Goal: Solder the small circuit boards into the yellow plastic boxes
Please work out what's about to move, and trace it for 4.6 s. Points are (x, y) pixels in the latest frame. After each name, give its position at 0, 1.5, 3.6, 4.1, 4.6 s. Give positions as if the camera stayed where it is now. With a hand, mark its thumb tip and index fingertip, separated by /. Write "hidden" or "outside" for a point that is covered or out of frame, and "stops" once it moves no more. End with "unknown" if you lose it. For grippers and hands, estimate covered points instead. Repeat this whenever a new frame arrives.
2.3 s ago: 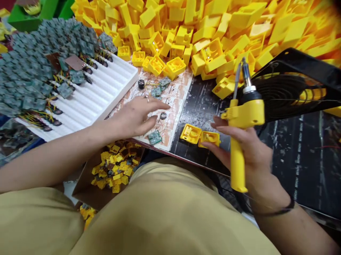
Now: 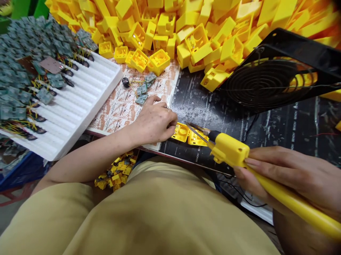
yellow soldering gun: (232, 151) (177, 113) (212, 155) (215, 154) hidden
yellow plastic box: (181, 132) hidden (185, 126) stops
left hand: (172, 124)/(169, 128) (149, 120)/(152, 121) (173, 122)/(168, 126) stops
right hand: (233, 168)/(236, 165) (164, 122)/(163, 114) (214, 167)/(220, 171) (217, 169)/(223, 171) unknown

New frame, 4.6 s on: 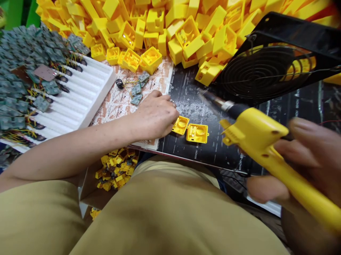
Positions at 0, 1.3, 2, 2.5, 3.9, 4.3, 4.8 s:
yellow soldering gun: hidden (201, 111) (202, 113) (201, 113) (219, 150) (210, 148) (227, 147)
small wired circuit board: (136, 98) hidden (146, 91) stops

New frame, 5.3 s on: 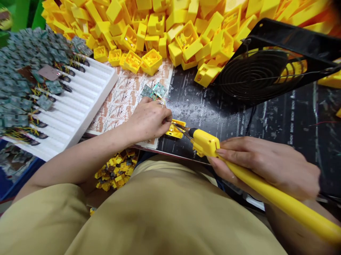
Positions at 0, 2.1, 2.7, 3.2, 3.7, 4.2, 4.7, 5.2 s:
yellow soldering gun: (208, 145) hidden (214, 146) (204, 148) (268, 122) (183, 74) (205, 88) (191, 92)
yellow plastic box: (176, 129) (175, 129) (176, 129) (178, 128) (176, 129) (178, 130) (164, 140) (164, 140)
yellow plastic box: hidden hidden hidden hidden hidden hidden (192, 106) (179, 109)
small wired circuit board: (148, 92) (148, 92) (148, 92) (148, 92) (148, 92) (148, 92) (151, 89) (153, 86)
left hand: (167, 121)/(164, 124) (168, 123)/(167, 125) (167, 122)/(166, 123) (167, 121)/(165, 123) (167, 121)/(165, 123) (172, 136)/(177, 122) (162, 100)/(166, 102) (146, 64)/(155, 72)

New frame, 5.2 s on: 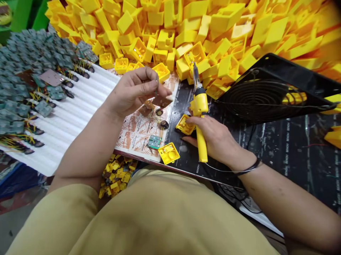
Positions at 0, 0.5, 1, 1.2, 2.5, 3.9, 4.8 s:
yellow soldering gun: (200, 110) (240, 119) (237, 152) (236, 163) hidden (240, 159) (243, 154)
yellow plastic box: (186, 125) (186, 131) (187, 131) stops
small wired circuit board: (162, 100) (144, 108) stops
left hand: (158, 80)/(165, 86) (174, 124)/(177, 126) (174, 128)/(175, 131) (175, 129)/(175, 131) (178, 123)/(176, 125) (181, 123)/(179, 125) (182, 123)/(177, 126)
right hand: (187, 136)/(188, 123) (204, 147)/(208, 138) unknown

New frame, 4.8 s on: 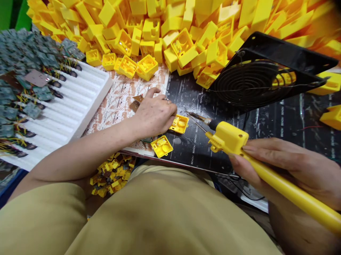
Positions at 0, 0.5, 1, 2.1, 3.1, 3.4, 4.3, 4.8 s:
yellow soldering gun: (231, 140) (224, 140) (218, 146) (246, 127) (201, 88) (188, 88) (237, 115) (222, 121)
yellow plastic box: (179, 124) (178, 124) (179, 124) (179, 125) (174, 147) stops
yellow plastic box: (147, 67) (147, 67) (147, 67) (147, 67) (176, 114) (176, 112) (180, 126) (180, 126)
small wired circuit board: hidden hidden hidden hidden hidden (138, 107) (157, 130) (156, 130)
left hand: (173, 115)/(169, 119) (169, 115)/(170, 118) (168, 121)/(166, 125) (168, 122)/(167, 121) (144, 102)/(145, 93) (143, 101)/(143, 97) (163, 119)/(159, 114) (155, 108)/(159, 108)
right hand: (227, 154)/(240, 158) (227, 152)/(240, 129) (227, 163)/(227, 149) (218, 148)/(233, 117) (181, 125)/(183, 107) (174, 120)/(172, 105) (207, 137)/(207, 133) (201, 143)/(203, 139)

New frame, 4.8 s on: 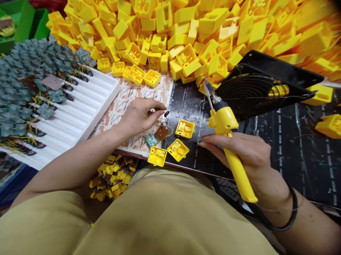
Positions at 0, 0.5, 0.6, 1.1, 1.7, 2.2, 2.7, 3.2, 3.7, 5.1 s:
yellow soldering gun: (225, 126) (247, 147) (253, 152) (224, 151) (234, 151) (237, 148) (241, 144) (222, 145) (238, 147) (175, 85)
yellow plastic box: (152, 79) (152, 79) (152, 79) (152, 79) (152, 79) (152, 79) (152, 79) (152, 79) (152, 79) (173, 104)
left hand: (161, 112)/(165, 112) (175, 125)/(174, 127) (175, 125)/(173, 128) (176, 125)/(172, 129) (177, 125)/(174, 128) (179, 126)/(174, 129) (176, 119)/(173, 122) (176, 122)/(172, 125) (176, 121)/(173, 122) (151, 120)/(151, 122)

